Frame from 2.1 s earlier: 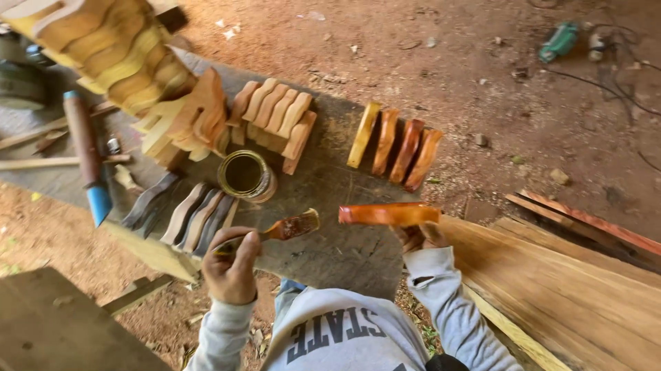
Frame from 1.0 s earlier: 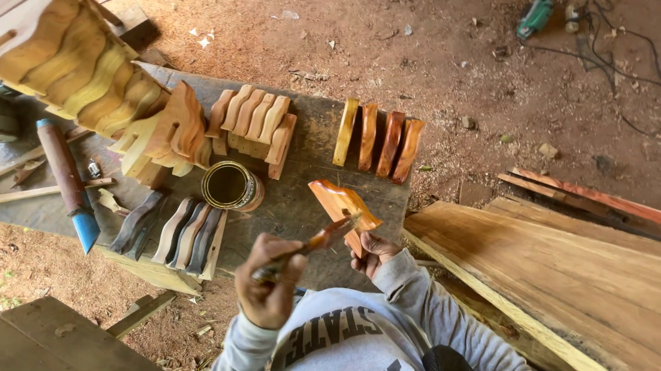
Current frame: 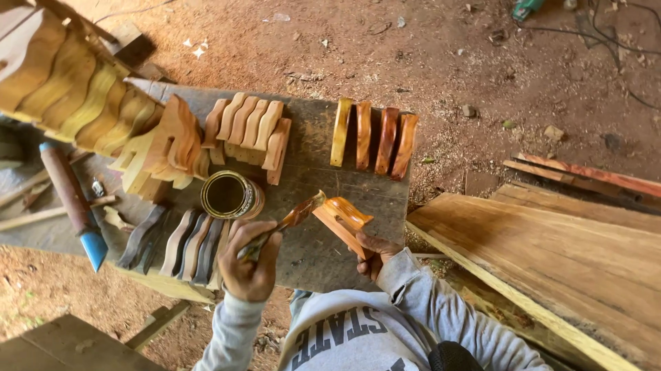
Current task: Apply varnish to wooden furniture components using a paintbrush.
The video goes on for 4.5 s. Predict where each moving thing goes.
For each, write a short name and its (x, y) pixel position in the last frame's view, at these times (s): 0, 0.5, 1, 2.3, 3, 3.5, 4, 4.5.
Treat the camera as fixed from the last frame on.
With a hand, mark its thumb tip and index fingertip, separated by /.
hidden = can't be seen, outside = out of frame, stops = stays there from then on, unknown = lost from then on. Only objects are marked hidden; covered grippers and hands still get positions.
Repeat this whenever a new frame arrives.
paintbrush: (286, 222) (359, 253) (360, 252) (319, 232) (278, 215) (326, 252) (299, 222) (276, 211)
orange varnished slotted wooden piece: (344, 222) (350, 221) (349, 224) (353, 233) (374, 239) (373, 213) (372, 220) (358, 234)
left hand: (279, 236)/(273, 226) (361, 279)/(362, 269) (364, 272)/(368, 271) (313, 230)/(313, 227) (274, 215)/(275, 211) (326, 260)/(327, 251) (300, 236)/(299, 229) (276, 220)/(275, 215)
right hand: (362, 234)/(361, 241) (361, 231)/(359, 235) (357, 234)/(358, 238) (369, 253)/(372, 236) (402, 254)/(360, 218) (390, 245)/(378, 223) (387, 251)/(383, 233) (372, 252)/(330, 195)

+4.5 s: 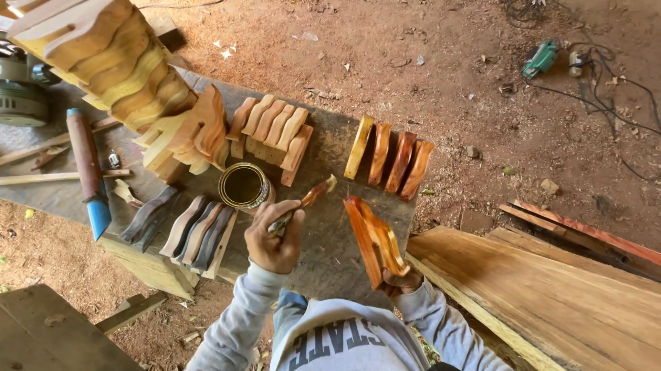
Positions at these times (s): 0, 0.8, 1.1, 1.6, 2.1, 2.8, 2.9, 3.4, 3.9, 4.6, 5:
paintbrush: (303, 204) (346, 234) (322, 236) (322, 248) (329, 238) (331, 249) (336, 257) (321, 237) (352, 239) (346, 238) (364, 242)
orange varnished slotted wooden piece: (375, 239) (377, 226) (377, 219) (404, 215) (401, 219) (401, 209) (404, 208) (393, 218) (386, 222) (376, 219) (365, 226)
left hand: (301, 212)/(301, 207) (341, 249)/(348, 243) (317, 245)/(318, 238) (307, 248)/(308, 250) (324, 252)/(321, 244) (325, 263)/(321, 259) (331, 272)/(331, 264) (316, 248)/(313, 239) (351, 247)/(345, 242) (335, 256)/(348, 250) (371, 270)/(369, 275)
right hand: (386, 258)/(353, 199) (382, 259)/(362, 189) (381, 255)/(379, 244) (389, 285)/(435, 223) (346, 246)/(420, 209) (409, 244)/(416, 221) (400, 246)/(403, 229) (396, 251)/(376, 236) (384, 256)/(374, 243) (396, 237)/(403, 221) (383, 234)/(383, 226)

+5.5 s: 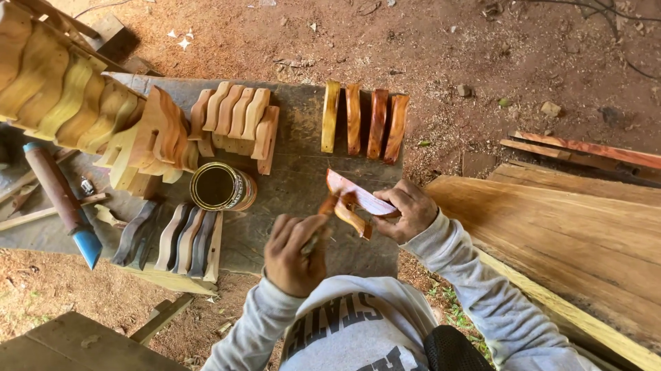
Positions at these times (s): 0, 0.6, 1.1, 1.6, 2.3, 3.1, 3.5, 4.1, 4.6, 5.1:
paintbrush: (321, 217) (335, 239) (346, 228) (355, 230) (323, 253) (337, 211) (341, 213) (316, 235) (338, 207) (316, 222)
orange varnished slotted wooden piece: (357, 201) (367, 203) (364, 207) (365, 204) (341, 200) (327, 187) (333, 188) (364, 196) (359, 206) (361, 215)
left hand: (326, 231)/(324, 222) (332, 258)/(336, 245) (351, 235)/(351, 228) (365, 240)/(360, 234) (320, 266)/(322, 262) (348, 224)/(346, 214) (352, 230)/(348, 221) (318, 250)/(315, 245) (344, 227)/(342, 218) (315, 233)/(310, 227)
right hand: (374, 212)/(378, 195) (370, 209)/(380, 197) (368, 223)/(373, 211) (372, 216)/(373, 214) (350, 184)/(363, 182) (329, 181)/(348, 173) (332, 184)/(350, 175) (372, 166)/(387, 171) (363, 174)/(376, 177) (370, 194)/(386, 197)

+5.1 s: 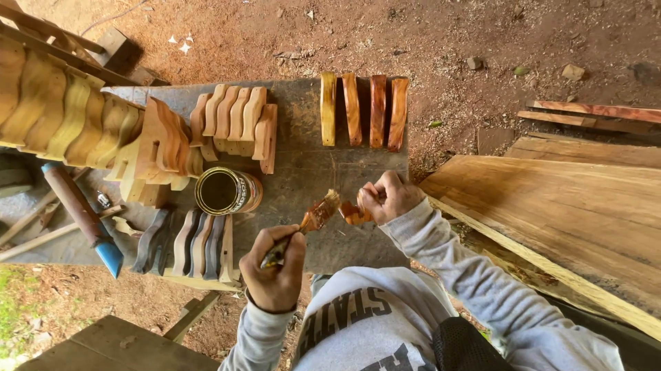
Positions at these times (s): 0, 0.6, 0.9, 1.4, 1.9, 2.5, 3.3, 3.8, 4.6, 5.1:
paintbrush: (304, 227) (326, 229) (308, 234) (323, 258) (361, 251) (214, 229) (195, 189) (175, 201) (168, 217) (188, 217)
orange varnished slotted wooden piece: (356, 211) (346, 218) (356, 212) (385, 207) (377, 221) (385, 237) (381, 233) (356, 227) stops
left hand: (303, 238)/(298, 233) (331, 233)/(323, 235) (306, 237)/(306, 236) (322, 274)/(319, 265) (365, 266)/(370, 259) (215, 236)/(211, 236) (192, 187)/(184, 184) (167, 199)/(166, 199) (151, 212)/(155, 218) (196, 224)/(196, 220)
right hand: (364, 188)/(381, 189) (342, 211)/(356, 218) (362, 201)/(376, 205) (412, 213)/(407, 203) (393, 234)/(401, 210) (400, 272)/(401, 261) (369, 272)/(373, 267) (291, 293)/(286, 248) (236, 204)/(220, 155) (235, 204)/(217, 152)

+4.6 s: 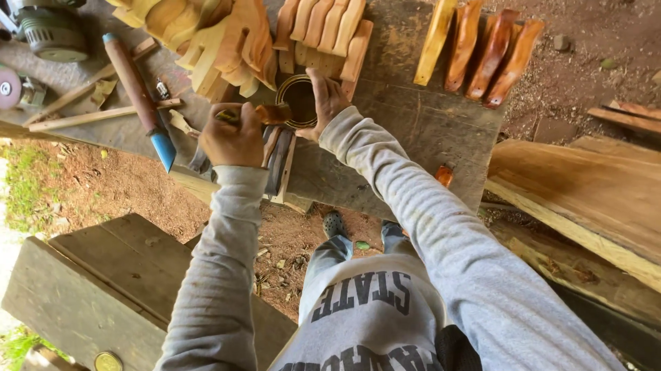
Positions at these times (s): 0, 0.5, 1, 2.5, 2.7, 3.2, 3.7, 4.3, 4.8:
paintbrush: (258, 114) (281, 120) (263, 113) (330, 296) (334, 299) (339, 307) (337, 303) (343, 297) (326, 315)
orange varnished slotted wooden piece: (442, 179) (442, 179) (442, 179) (373, 208) (387, 205) (390, 213) (385, 214) (382, 212) (377, 213)
left hand: (243, 103)/(245, 110) (286, 130)/(287, 127) (262, 121)/(264, 109) (338, 304)/(331, 293) (342, 309)/(336, 299) (346, 318)/(340, 309) (342, 311)/(335, 303) (350, 309)/(346, 298) (332, 322)/(326, 313)
right hand: (299, 132)/(310, 69) (299, 131)/(307, 66) (296, 132)/(303, 66) (377, 213)/(365, 204) (389, 210)/(380, 202) (390, 220)/(382, 213) (384, 227)/(378, 219) (385, 229)/(375, 218) (384, 229)/(373, 218)

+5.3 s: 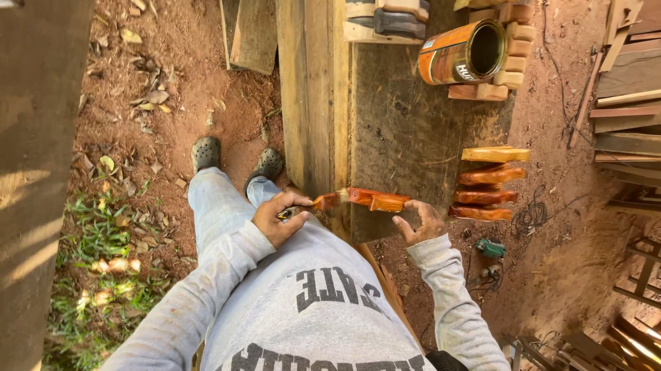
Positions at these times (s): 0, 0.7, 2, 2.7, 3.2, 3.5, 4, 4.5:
paintbrush: (313, 205) (327, 203) (411, 245) (429, 243) (355, 203) (316, 176) (264, 92) (352, 88)
orange varnished slotted wooden piece: (379, 200) (377, 204) (392, 226) (374, 223) (384, 213) (458, 189) (454, 156) (477, 170)
left hand: (308, 215)/(311, 202) (323, 214)/(330, 203) (412, 254)/(410, 243) (426, 249)/(425, 245) (354, 209)/(349, 199) (311, 175)/(303, 173) (260, 80)/(245, 77) (356, 79)/(345, 77)
right hand: (396, 219)/(407, 206) (391, 219)/(402, 208) (402, 238)/(412, 229) (371, 232)/(403, 220) (391, 225)/(397, 230) (466, 195)/(465, 200) (461, 153)/(462, 169) (461, 134)/(445, 146)

